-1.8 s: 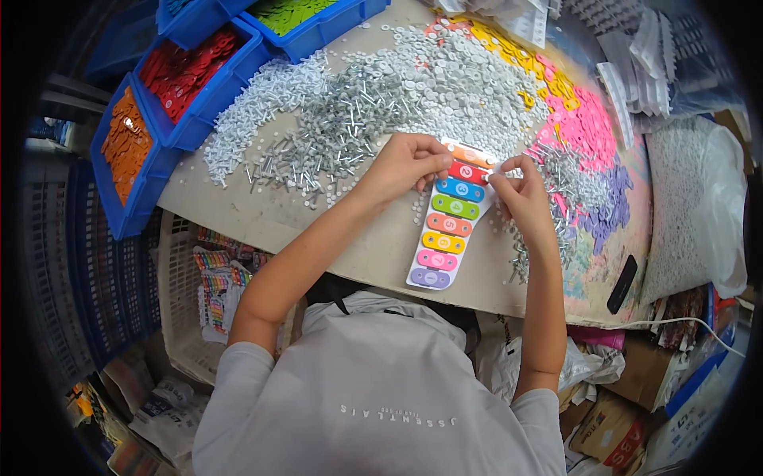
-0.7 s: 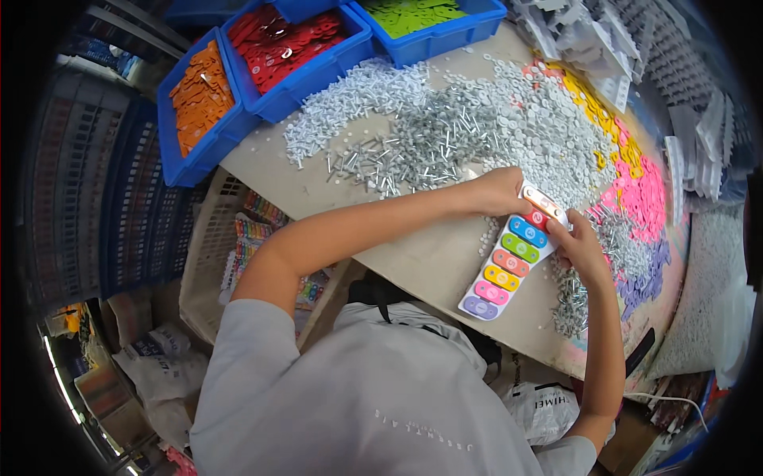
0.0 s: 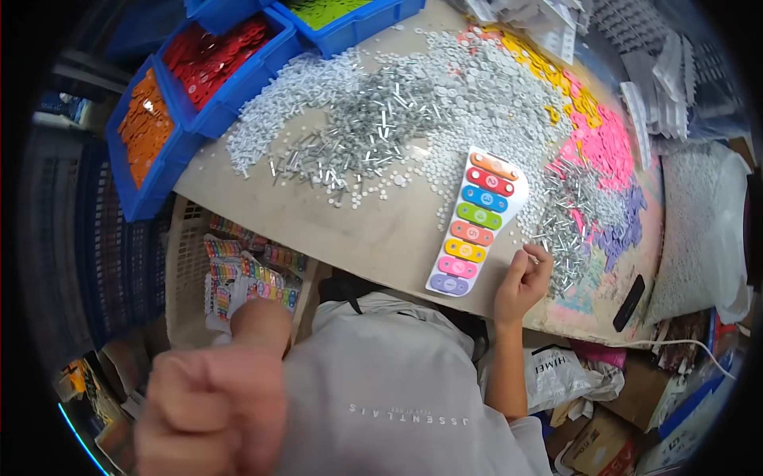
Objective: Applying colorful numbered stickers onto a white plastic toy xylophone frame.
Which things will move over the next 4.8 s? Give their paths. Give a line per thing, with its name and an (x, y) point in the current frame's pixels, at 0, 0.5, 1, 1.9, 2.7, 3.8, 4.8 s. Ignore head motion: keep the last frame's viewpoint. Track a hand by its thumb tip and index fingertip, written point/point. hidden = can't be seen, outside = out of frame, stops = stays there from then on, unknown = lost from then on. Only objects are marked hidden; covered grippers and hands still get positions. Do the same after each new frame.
right hand: (520, 254)/(523, 248) (518, 253)/(518, 250) (520, 248)/(519, 246) (505, 252)/(505, 250) (575, 245)/(577, 241) (509, 220)/(505, 221) (492, 203)/(512, 182)

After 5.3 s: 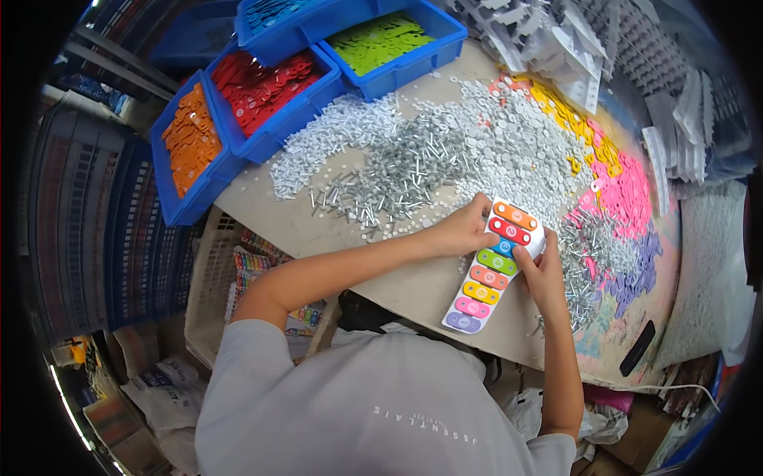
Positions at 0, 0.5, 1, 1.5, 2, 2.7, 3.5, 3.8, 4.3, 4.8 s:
left hand: (498, 240)/(490, 214) (368, 137)/(368, 132) (346, 128)/(345, 126) (416, 220)/(414, 220) (436, 260)/(432, 256) (470, 248)/(476, 247) (477, 253)/(474, 239) (480, 255)/(475, 243) (470, 251)/(468, 232) (443, 252)/(448, 251)
right hand: (517, 246)/(535, 227) (527, 286)/(525, 281) (568, 284)/(570, 281) (571, 262)/(577, 250) (582, 267)/(584, 267) (535, 261)/(530, 259) (506, 267)/(516, 271) (501, 263)/(502, 261) (507, 264)/(508, 267) (584, 241)/(588, 242)

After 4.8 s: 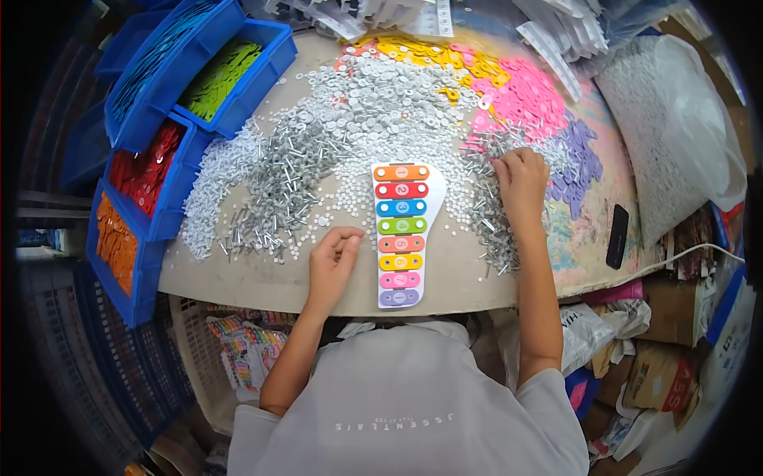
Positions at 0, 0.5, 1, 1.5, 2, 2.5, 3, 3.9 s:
left hand: (356, 239)/(361, 236) (351, 242)/(359, 237) (222, 190)/(220, 187) (220, 191)/(215, 191) (377, 253)/(382, 243) (390, 246)/(383, 233) (400, 241)/(393, 217) (336, 250)/(341, 242)
right hand: (499, 161)/(504, 161) (508, 161)/(510, 151) (518, 163)/(523, 166) (450, 225)/(451, 222) (426, 245)/(428, 241) (425, 240)/(436, 240) (412, 243)/(425, 261) (498, 155)/(507, 161)

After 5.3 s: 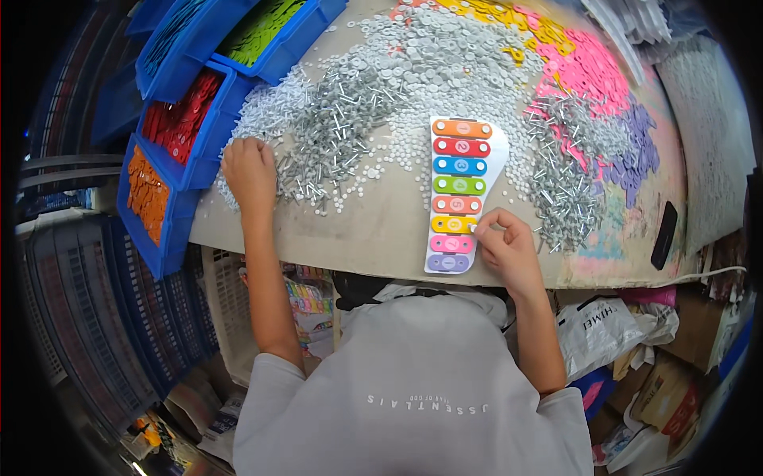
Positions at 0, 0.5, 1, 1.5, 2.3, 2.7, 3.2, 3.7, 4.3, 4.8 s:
left hand: (263, 144)/(259, 146) (431, 233)/(435, 228) (443, 225)/(427, 195) (442, 221)/(431, 212) (421, 213)/(425, 213) (424, 213)/(427, 214) (422, 216)/(424, 217) (248, 171)/(246, 168) (334, 190)/(329, 192) (421, 232)/(429, 219)
right hand: (477, 229)/(480, 234) (470, 224)/(479, 222) (467, 225)/(473, 222) (463, 227)/(468, 226) (610, 165)/(611, 163) (620, 193)/(620, 191) (611, 160)/(612, 155) (567, 195)/(566, 186) (485, 247)/(485, 247) (472, 244)/(482, 243)

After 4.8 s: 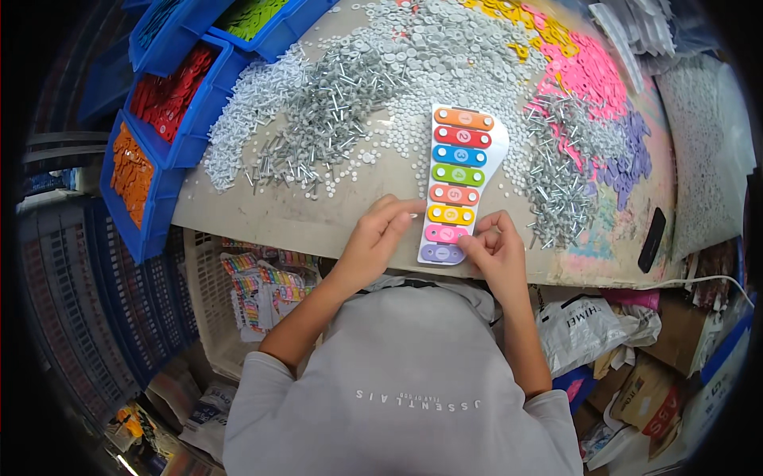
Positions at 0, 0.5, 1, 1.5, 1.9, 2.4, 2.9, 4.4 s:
left hand: (415, 221)/(423, 209) (431, 238)/(430, 233) (437, 235)/(424, 202) (441, 232)/(439, 202) (411, 222)/(405, 192) (402, 214)/(406, 209) unknown
right hand: (464, 235)/(474, 235) (460, 237)/(463, 241) (451, 238)/(454, 241) (450, 233)/(454, 242) (536, 177)/(532, 182) (561, 138)/(549, 115) (575, 169)/(568, 151) (582, 146)/(582, 156)

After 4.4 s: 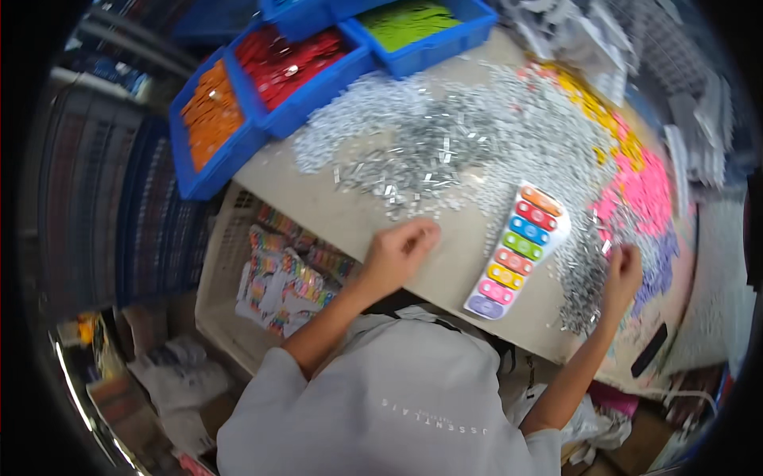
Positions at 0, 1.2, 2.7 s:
left hand: (428, 236)/(431, 232) (450, 280)/(452, 276) (488, 299)/(489, 264)
right hand: (618, 246)/(615, 254) (497, 314)/(498, 320) (499, 302)/(501, 289)

